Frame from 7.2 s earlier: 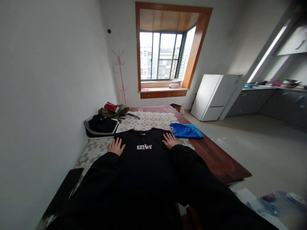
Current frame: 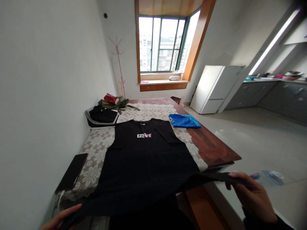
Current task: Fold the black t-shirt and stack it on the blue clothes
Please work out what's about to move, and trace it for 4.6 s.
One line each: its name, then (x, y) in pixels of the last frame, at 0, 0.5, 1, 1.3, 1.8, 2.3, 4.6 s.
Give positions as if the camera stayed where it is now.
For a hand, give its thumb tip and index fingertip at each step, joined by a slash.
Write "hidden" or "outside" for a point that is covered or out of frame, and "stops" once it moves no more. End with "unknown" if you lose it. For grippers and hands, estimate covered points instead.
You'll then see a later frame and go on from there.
black t-shirt with chest print: (146, 165) (147, 163) (149, 161) (146, 148) (146, 148) (145, 149) (147, 144)

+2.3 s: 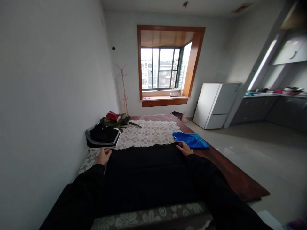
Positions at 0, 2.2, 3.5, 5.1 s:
black t-shirt with chest print: (148, 177) (149, 173) (148, 170) (144, 170)
left hand: (111, 151)/(109, 149) (97, 167)/(97, 166) (134, 167)/(134, 158) unknown

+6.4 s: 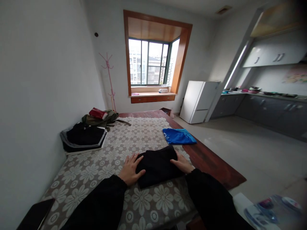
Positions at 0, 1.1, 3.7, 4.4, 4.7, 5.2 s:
black t-shirt with chest print: (157, 167) (151, 165) (174, 128) (177, 130) (176, 130) (172, 128)
left hand: (144, 169)/(143, 157) (140, 163)/(131, 148) (140, 162)/(141, 161) stops
right hand: (172, 159)/(169, 150) (170, 158)/(172, 151) (189, 129)/(185, 124) (190, 134)/(191, 130) (190, 133)/(190, 129) (180, 130)/(180, 127)

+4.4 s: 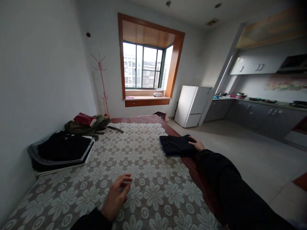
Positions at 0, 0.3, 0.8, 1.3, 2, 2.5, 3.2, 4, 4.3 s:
right hand: (188, 143)/(188, 138) (187, 141)/(187, 137) (177, 139)/(177, 135) (161, 143)/(162, 137) (160, 145)/(163, 137) unknown

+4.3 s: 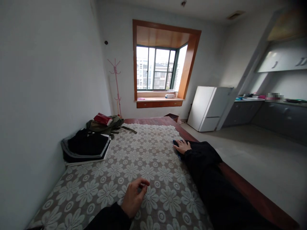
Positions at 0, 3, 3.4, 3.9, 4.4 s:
plain black folded garment: (87, 143) (131, 163) (135, 162) (139, 164) (141, 164)
left hand: (147, 187)/(150, 186) (100, 162)/(102, 157) (100, 162)/(99, 159) (105, 169)/(104, 159) (108, 167)/(106, 163)
right hand: (174, 145)/(174, 141) (161, 145)/(158, 147) (168, 153)/(169, 146) (173, 156)/(172, 150) (172, 156)/(174, 154)

